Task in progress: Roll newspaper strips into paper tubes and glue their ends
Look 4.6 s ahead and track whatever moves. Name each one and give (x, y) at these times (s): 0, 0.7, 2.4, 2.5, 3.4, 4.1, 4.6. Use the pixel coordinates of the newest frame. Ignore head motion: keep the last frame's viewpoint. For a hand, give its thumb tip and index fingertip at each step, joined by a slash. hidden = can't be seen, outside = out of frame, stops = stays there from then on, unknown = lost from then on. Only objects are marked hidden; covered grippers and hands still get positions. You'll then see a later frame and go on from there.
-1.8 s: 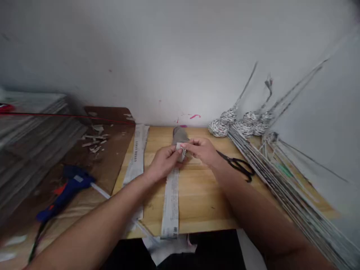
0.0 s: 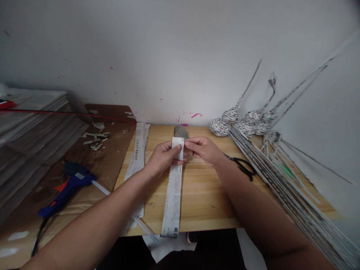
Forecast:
right hand: (185, 143)/(181, 145) (183, 144)/(182, 147) (181, 144)/(188, 148) (181, 144)/(188, 148) (182, 142)/(182, 146) (182, 151)/(184, 157) (181, 148)/(184, 151)

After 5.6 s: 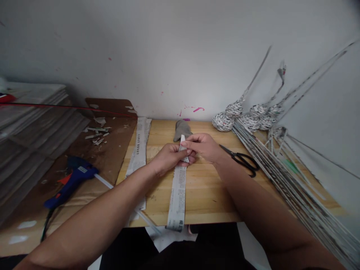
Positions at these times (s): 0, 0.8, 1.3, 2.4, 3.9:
left hand: (196, 151)/(196, 156) (196, 153)/(197, 157) (196, 152)/(199, 157) (198, 156)/(200, 159) (199, 157)/(199, 161)

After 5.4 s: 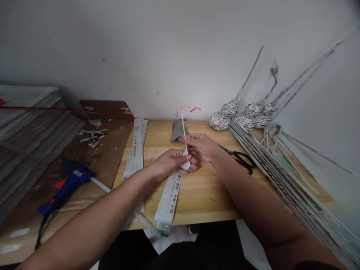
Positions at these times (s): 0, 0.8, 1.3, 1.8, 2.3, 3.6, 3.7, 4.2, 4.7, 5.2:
newspaper strip / paper tube: (174, 181) (175, 179) (175, 178) (175, 177) (176, 177) (188, 170) (188, 170) (187, 166) stops
left hand: (195, 156)/(197, 162) (195, 154)/(198, 162) (196, 156)/(198, 163) (195, 155)/(198, 162) (197, 158)/(199, 165) (198, 164)/(201, 173) (198, 164)/(200, 173) (196, 157)/(199, 165) stops
right hand: (182, 138)/(184, 144) (181, 141)/(181, 146) (182, 139)/(186, 144) (183, 138)/(182, 144) (183, 138)/(185, 143) (189, 130)/(188, 135) (190, 128)/(191, 134) (184, 134)/(181, 141) (183, 136)/(186, 142) (183, 138)/(185, 141)

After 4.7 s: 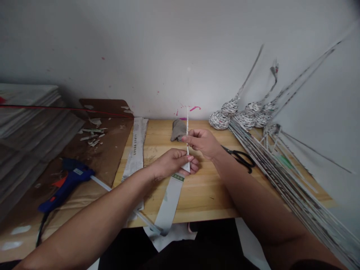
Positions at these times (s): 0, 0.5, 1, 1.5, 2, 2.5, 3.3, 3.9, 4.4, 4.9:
newspaper strip / paper tube: (187, 166) (186, 164) (184, 160) (186, 161) (187, 161) (188, 160) (189, 153) (191, 152) (188, 149) (190, 146)
left hand: (196, 157)/(199, 164) (195, 154)/(198, 162) (191, 148)/(193, 155) (194, 151)/(196, 158) (196, 154)/(199, 161) stops
right hand: (183, 135)/(186, 141) (183, 137)/(185, 140) (184, 134)/(179, 138) (182, 139)/(178, 145) (183, 138)/(186, 143) (184, 138)/(185, 143) (185, 136)/(187, 142) (188, 135)/(191, 139) (187, 135)/(183, 140) (186, 138)/(189, 142)

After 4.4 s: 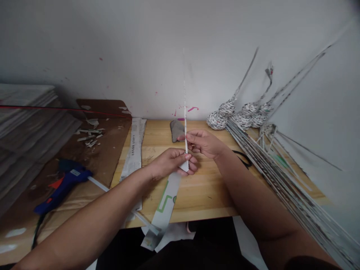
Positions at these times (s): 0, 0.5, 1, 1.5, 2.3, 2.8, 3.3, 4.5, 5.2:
newspaper strip / paper tube: (186, 149) (188, 146) (188, 145) (188, 134) (188, 129) (189, 125) (188, 123) (183, 109) (187, 105)
right hand: (185, 135)/(181, 140) (183, 138)/(186, 142) (185, 137)/(184, 141) (184, 140)/(186, 144) (185, 138)/(187, 142) (184, 148)/(184, 148) (183, 138)/(181, 144) (185, 135)/(183, 139) (178, 140)/(187, 144)

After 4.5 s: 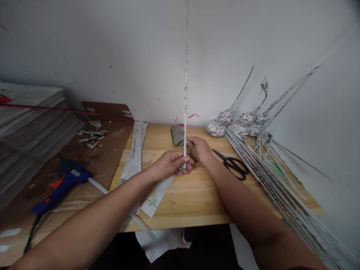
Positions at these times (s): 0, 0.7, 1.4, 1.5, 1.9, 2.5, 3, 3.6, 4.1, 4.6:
newspaper strip / paper tube: (185, 116) (189, 112) (190, 108) (190, 106) (188, 102) (192, 98) (194, 98) (192, 74) (194, 78) (195, 84)
right hand: (185, 141)/(183, 144) (180, 145)/(187, 149) (183, 145)/(185, 147) (183, 144)/(187, 148) (182, 150)/(185, 151) (184, 148)/(186, 147) (183, 148)/(185, 149) (182, 146)/(188, 149) stops

